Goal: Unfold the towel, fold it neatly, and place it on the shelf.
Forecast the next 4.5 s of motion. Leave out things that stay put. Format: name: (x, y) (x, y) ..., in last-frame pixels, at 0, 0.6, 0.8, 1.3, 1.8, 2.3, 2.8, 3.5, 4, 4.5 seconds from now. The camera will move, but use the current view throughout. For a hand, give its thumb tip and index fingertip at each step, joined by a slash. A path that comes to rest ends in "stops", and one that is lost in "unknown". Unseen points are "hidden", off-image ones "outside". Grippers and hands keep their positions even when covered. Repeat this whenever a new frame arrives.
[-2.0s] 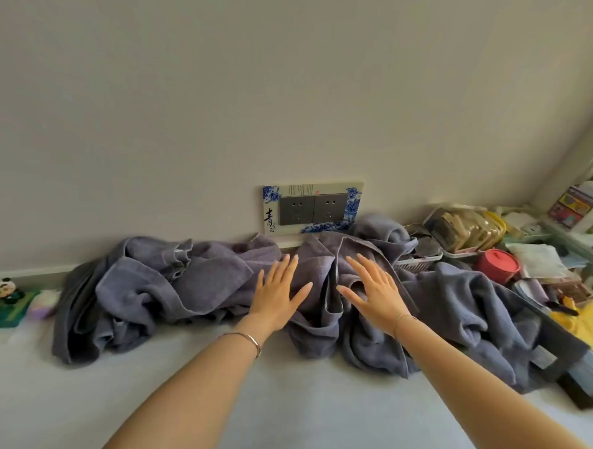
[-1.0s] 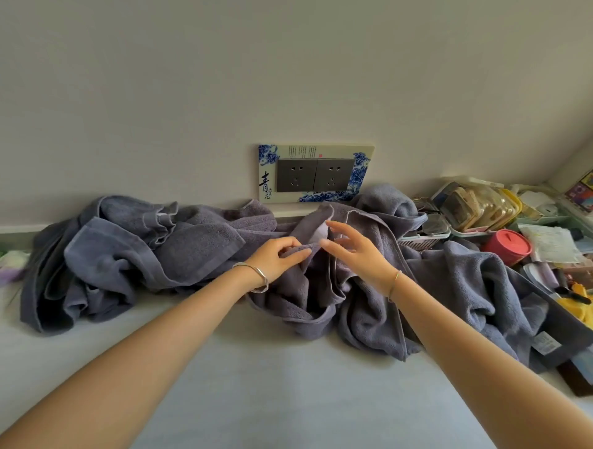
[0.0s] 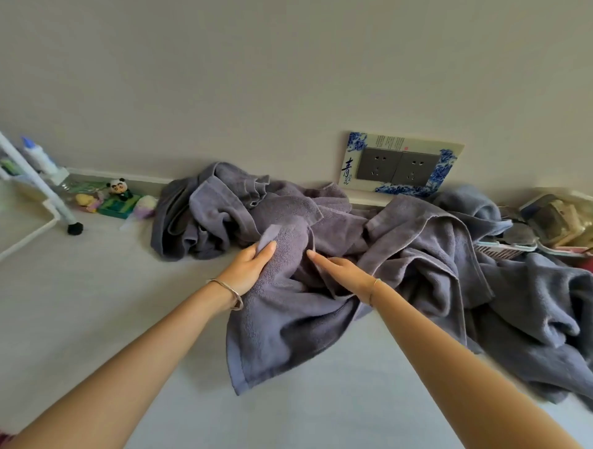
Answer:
gray-purple towel: (301, 310) (174, 345) (120, 340) (184, 330) (206, 325) (218, 325) (191, 360) (216, 335) (242, 338) (259, 312)
left hand: (277, 243)/(285, 239) (57, 268)/(70, 242) (12, 266)/(24, 244) (90, 294)/(93, 276) (101, 286)/(100, 276) (188, 345)/(191, 314) (153, 347)/(164, 310) (172, 248)/(169, 242) (277, 267)/(275, 259) (401, 279)/(394, 266)
right hand: (304, 252)/(305, 270) (143, 245)/(147, 255) (97, 228)/(103, 238) (112, 283)/(116, 280) (138, 286)/(147, 274) (209, 351)/(229, 319) (197, 356)/(226, 329) (273, 252)/(277, 252) (340, 257)/(344, 253) (421, 282)/(424, 268)

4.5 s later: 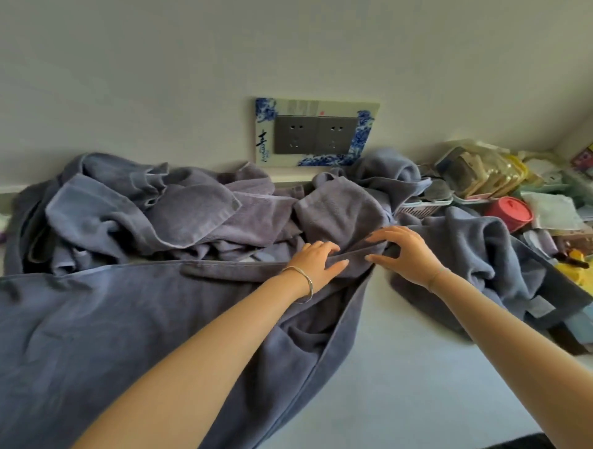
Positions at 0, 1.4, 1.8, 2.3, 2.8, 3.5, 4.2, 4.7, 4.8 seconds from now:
gray-purple towel: (190, 333) (313, 340) (321, 341) (315, 337) (238, 350) (238, 350) (244, 358) (155, 354) (136, 356)
left hand: (345, 261)/(337, 247) (376, 214)/(378, 216) (338, 254)/(336, 248) (326, 245)/(322, 231) (305, 324)/(293, 302) (372, 344)/(366, 312) (347, 332)/(340, 310) (123, 373)/(154, 368) (127, 382)/(145, 380)
right hand: (365, 260)/(366, 244) (496, 230)/(481, 223) (460, 243)/(472, 235) (470, 225)/(485, 208) (337, 339)/(338, 313) (499, 337)/(527, 319) (463, 294)/(455, 259) (173, 361)/(170, 337) (208, 355)/(203, 343)

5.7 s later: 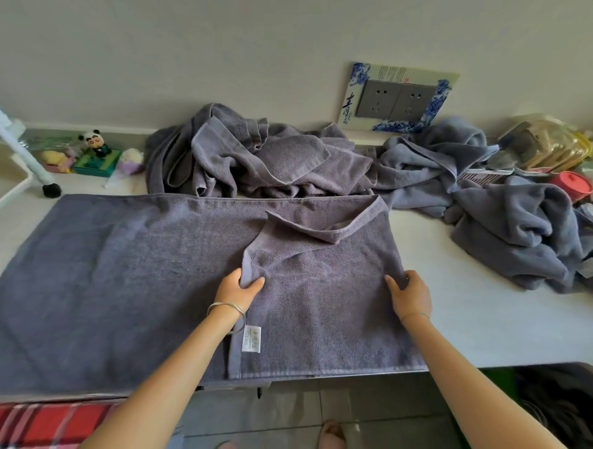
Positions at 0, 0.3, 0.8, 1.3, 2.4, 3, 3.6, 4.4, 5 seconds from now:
gray-purple towel: (218, 282) (255, 292) (269, 297) (278, 294) (205, 296) (213, 290) (217, 285) (208, 290) (200, 293)
left hand: (263, 279)/(255, 286) (301, 295)/(292, 297) (331, 307)/(312, 320) (360, 290)/(365, 292) (45, 280)/(67, 280) (67, 301)/(62, 305) (79, 303)/(65, 296) (77, 308)/(57, 305) (52, 299)/(54, 302)
right hand: (386, 275)/(398, 280) (436, 291)/(447, 301) (356, 232)/(372, 210) (384, 199)/(384, 215) (83, 182)/(106, 191) (147, 191)/(156, 193) (156, 197)/(169, 199) (131, 211)/(142, 204) (104, 237)/(108, 227)

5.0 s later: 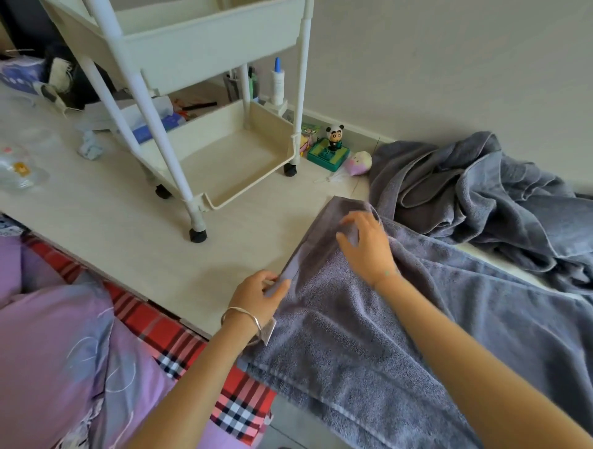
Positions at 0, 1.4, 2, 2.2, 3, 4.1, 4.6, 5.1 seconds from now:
gray-purple towel: (408, 333) (431, 358) (427, 352) (427, 352) (416, 353) (413, 340) (406, 333) (390, 331)
left hand: (289, 278)/(283, 278) (334, 341)/(338, 309) (349, 326)/(348, 292) (353, 336)/(341, 298) (347, 237)/(344, 215) (324, 222)/(310, 221) (311, 218)/(300, 226) (482, 295)/(466, 265)
right hand: (339, 235)/(343, 226) (383, 431)/(382, 422) (445, 368)/(444, 343) (462, 367)/(461, 341) (464, 286)/(468, 281) (493, 283)/(501, 284) (486, 281)/(505, 288) (502, 290)/(520, 291)

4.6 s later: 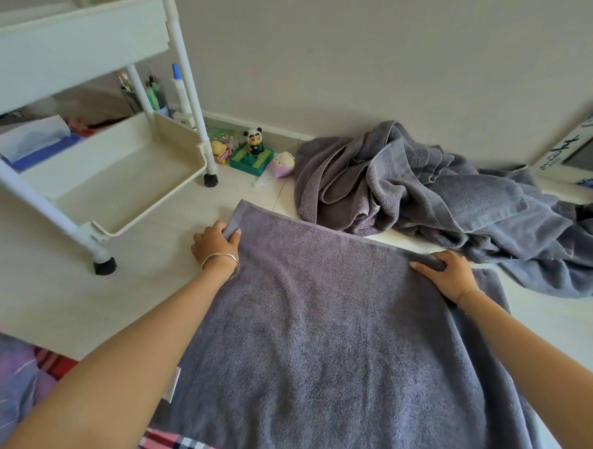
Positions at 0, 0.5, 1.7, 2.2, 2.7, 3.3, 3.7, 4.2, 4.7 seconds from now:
gray-purple towel: (343, 329) (326, 330) (339, 332) (339, 332) (339, 332) (339, 332) (341, 327) (460, 379) (499, 398)
left hand: (235, 228)/(226, 237) (401, 281)/(389, 252) (441, 284)/(425, 258) (456, 306)/(441, 273) (414, 363)/(402, 316) (435, 410)/(410, 370) (419, 379)/(400, 323) (520, 387)/(504, 340) (444, 351)/(432, 314)
right hand: (410, 265)/(425, 269) (421, 272)/(439, 270) (478, 292)/(465, 272) (505, 328)/(497, 298) (526, 440)/(527, 396) (526, 432)/(541, 403) (538, 359)/(543, 382) outside outside

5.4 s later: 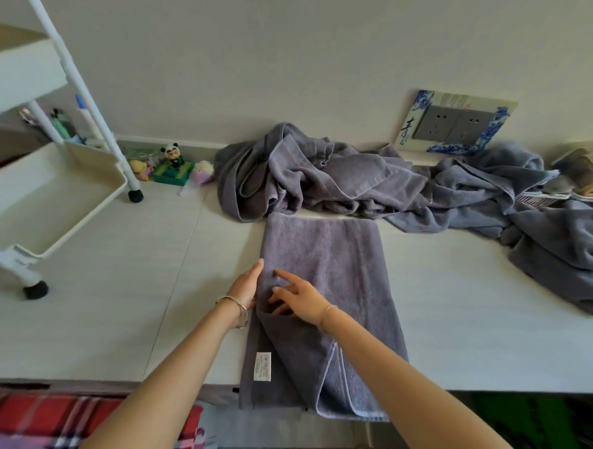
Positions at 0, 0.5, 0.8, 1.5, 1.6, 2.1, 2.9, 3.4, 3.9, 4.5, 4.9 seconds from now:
gray-purple towel: (324, 301) (325, 301) (325, 305) (324, 302) (323, 305) (320, 305) (333, 292) (331, 287) (331, 287) (333, 294) (332, 292)
left hand: (264, 261)/(275, 271) (270, 271)/(272, 267) (262, 300)/(256, 287) (272, 347)/(259, 332) (268, 363)/(258, 344) (295, 319)/(292, 296) (329, 246)/(324, 223) (327, 318)/(325, 287) (333, 386)/(331, 335) (308, 404)/(333, 353) (296, 338)/(312, 322)
right hand: (276, 290)/(274, 273) (265, 346)/(272, 331) (254, 368)/(248, 358) (321, 333)/(320, 313) (320, 337)/(321, 319) (336, 306)/(339, 281) (348, 242)/(349, 223) (351, 305)/(353, 279) (350, 377)/(354, 326) (353, 419)/(354, 347) (396, 365)/(383, 344)

